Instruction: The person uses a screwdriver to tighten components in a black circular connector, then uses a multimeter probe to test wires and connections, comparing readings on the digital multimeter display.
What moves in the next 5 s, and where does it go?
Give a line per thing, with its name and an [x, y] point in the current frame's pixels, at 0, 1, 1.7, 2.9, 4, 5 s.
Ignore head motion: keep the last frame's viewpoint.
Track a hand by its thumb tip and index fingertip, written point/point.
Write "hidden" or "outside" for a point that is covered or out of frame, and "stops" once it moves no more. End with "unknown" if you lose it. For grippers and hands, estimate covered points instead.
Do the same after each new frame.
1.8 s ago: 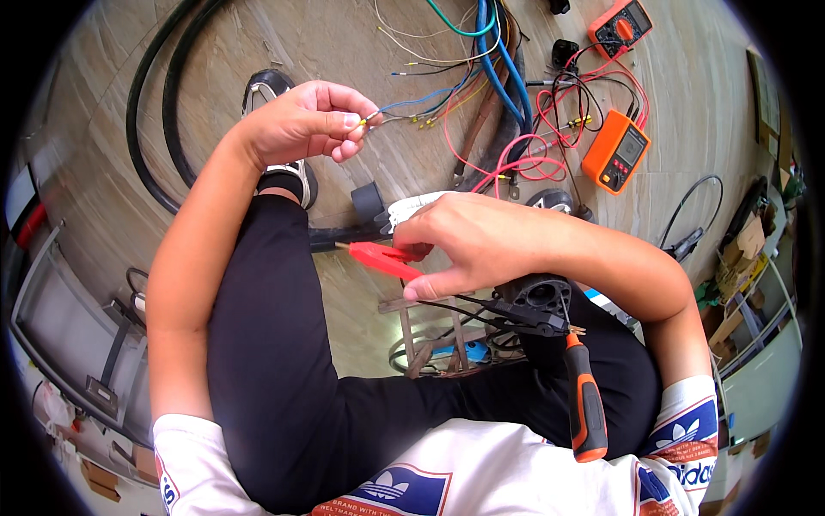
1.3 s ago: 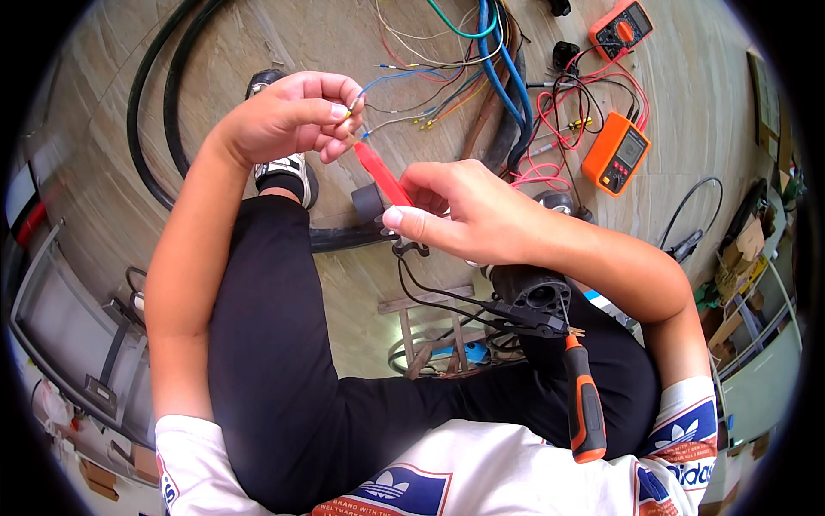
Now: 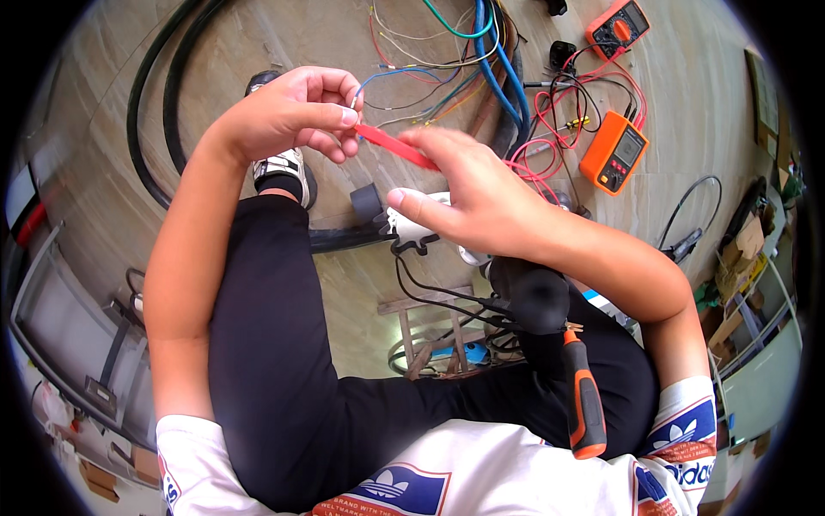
orange and grey screwdriver: [583, 393] [583, 393] [549, 389] [527, 415] [532, 380] [529, 373]
black circular connector with white handle: [531, 292] [537, 283] [560, 299] [561, 292] [567, 288] [561, 281]
thin blue wire with yellow tip: [383, 74] [415, 144] hidden hidden hidden hidden
left hand: [354, 115]/[355, 110] [318, 149]/[321, 134] [561, 336]/[559, 295] [542, 341]/[570, 327] [543, 321]/[556, 308] [542, 316]/[547, 304]
right hand: [394, 193]/[417, 166] [463, 221]/[476, 234] [476, 222]/[478, 236] [490, 211]/[481, 228] [490, 209]/[479, 225] [484, 208]/[466, 217]

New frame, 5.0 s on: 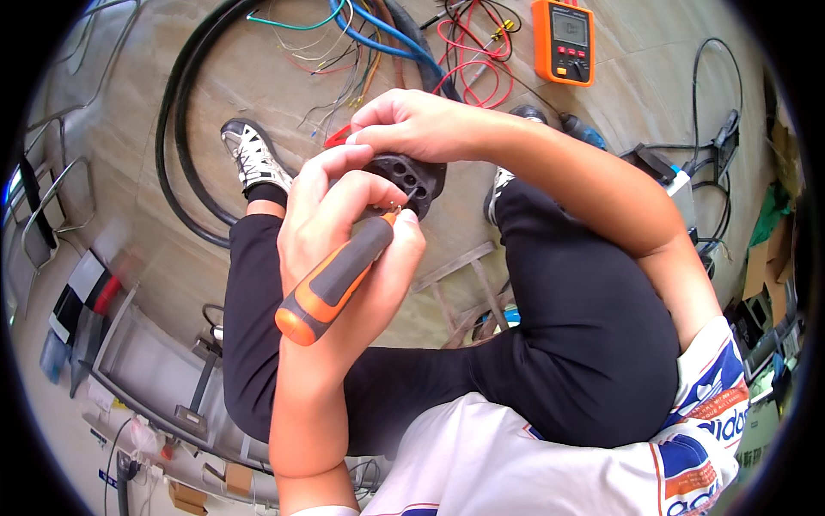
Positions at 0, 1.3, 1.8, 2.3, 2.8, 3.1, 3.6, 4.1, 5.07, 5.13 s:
orange and grey screwdriver: [339, 275] [370, 298] [352, 302] [347, 292] [342, 290] [345, 294] [358, 296] [384, 293] [350, 290] [349, 290]
left hand: [394, 221]/[387, 205] [403, 233]/[397, 217] [392, 238]/[382, 230] [391, 238]/[379, 218] [389, 239]/[377, 222] [389, 241]/[378, 228] [391, 240]/[382, 227] [400, 237]/[388, 224] [390, 240]/[379, 227] [390, 241]/[380, 228]
right hand: [349, 147]/[355, 162] [347, 151]/[366, 167] [537, 11]/[531, 7] [560, 71]/[587, 61] [563, 73]/[579, 66] [561, 88]/[581, 67] [557, 100]/[589, 77] [561, 101]/[592, 75] unknown

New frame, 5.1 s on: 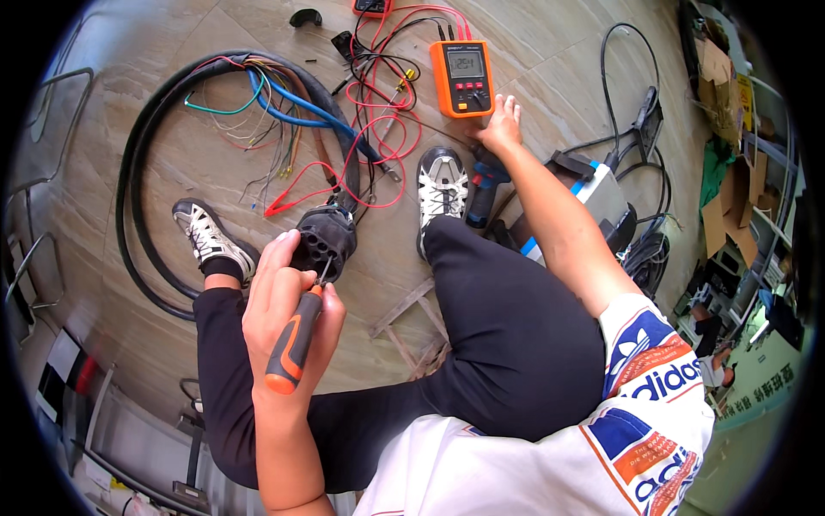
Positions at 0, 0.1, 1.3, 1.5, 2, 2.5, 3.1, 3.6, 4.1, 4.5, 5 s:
orange and grey screwdriver: [295, 338] [295, 338] [296, 339] [295, 341] [297, 309] [292, 324] [295, 326] [289, 339] [290, 334] [295, 321] [287, 345]

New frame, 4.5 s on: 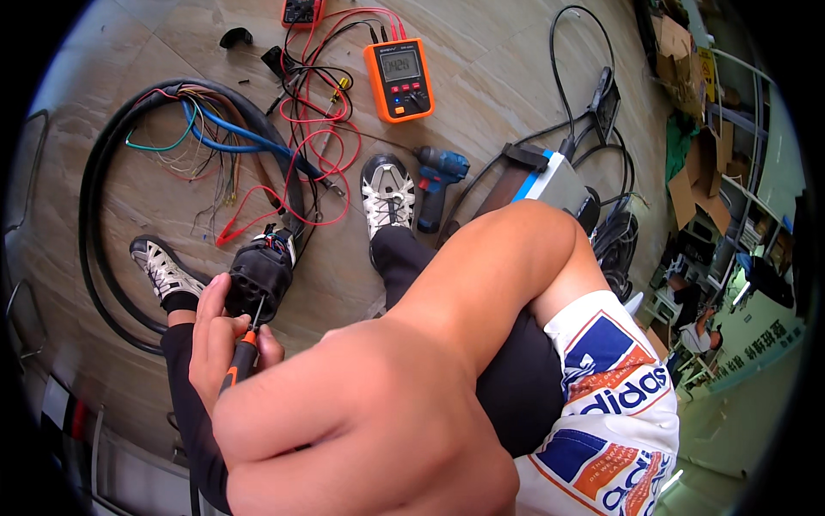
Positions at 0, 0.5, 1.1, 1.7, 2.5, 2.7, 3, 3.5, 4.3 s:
orange and grey screwdriver: [241, 361] [237, 386] stops
left hand: [251, 333]/[237, 325] [253, 333]/[241, 329] [255, 334]/[244, 332] [253, 331]/[237, 286] [253, 332]/[235, 279] [252, 331]/[235, 279] [252, 332]/[237, 285] stops
right hand: outside/[359, 476] [224, 239]/[228, 227] [253, 266]/[244, 259] stops

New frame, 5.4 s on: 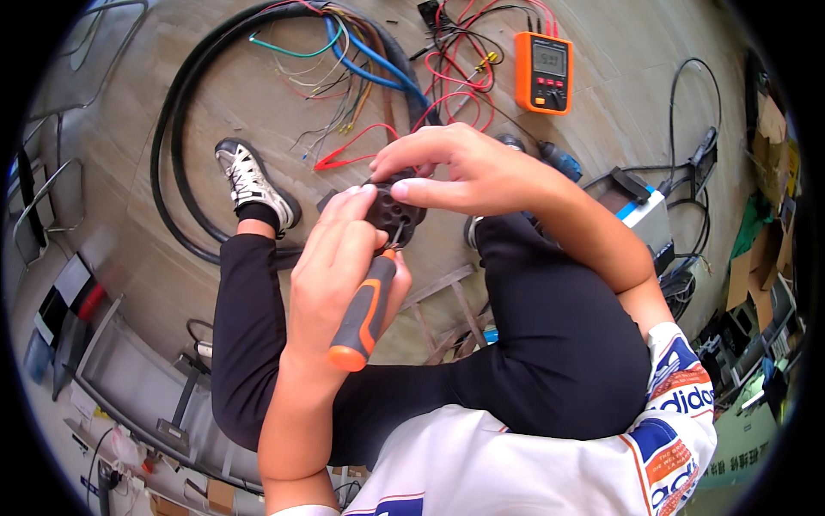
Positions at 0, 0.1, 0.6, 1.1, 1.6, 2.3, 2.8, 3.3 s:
orange and grey screwdriver: [365, 310] [359, 304] [345, 301] [271, 307] [342, 293] [332, 294] [338, 288] [338, 288]
black circular connector with white handle: [396, 210] [396, 210] [393, 211] [392, 218] [396, 217] [395, 221] [394, 211] [395, 238]
left hand: [383, 255]/[373, 241] [383, 253]/[375, 237] [392, 253]/[385, 239] [358, 257]/[337, 248] [379, 250]/[371, 230] [391, 266]/[365, 205] [381, 281]/[375, 201] [287, 157]/[287, 150]
right hand: [400, 196]/[382, 178] [403, 195]/[385, 177] [412, 197]/[389, 181] [416, 190]/[389, 181] [424, 185]/[390, 185] [416, 175]/[392, 186] [288, 169]/[294, 173] [349, 239]/[351, 228]

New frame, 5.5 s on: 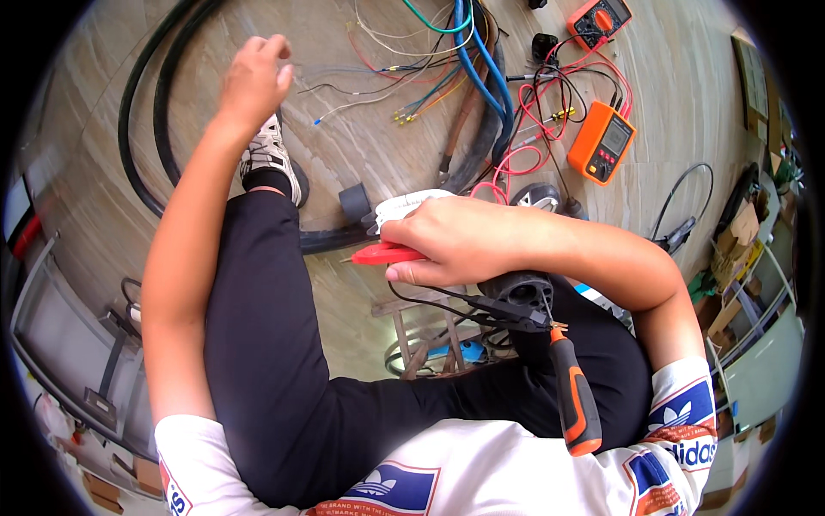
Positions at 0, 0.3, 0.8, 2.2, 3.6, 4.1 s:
red test probe clip: [384, 254] [384, 259] [380, 266] stops
thin blue and green wire pair: [423, 99] [423, 99] [423, 99] [426, 95] [448, 108] [437, 102]
left hand: [291, 65]/[287, 49] [365, 88]/[365, 75] [383, 67]/[379, 65] [392, 113]/[389, 102] [417, 124]/[427, 117] [411, 146]/[420, 136]
right hand: [394, 280]/[407, 251] [405, 274]/[407, 252] [410, 273]/[407, 254] stops

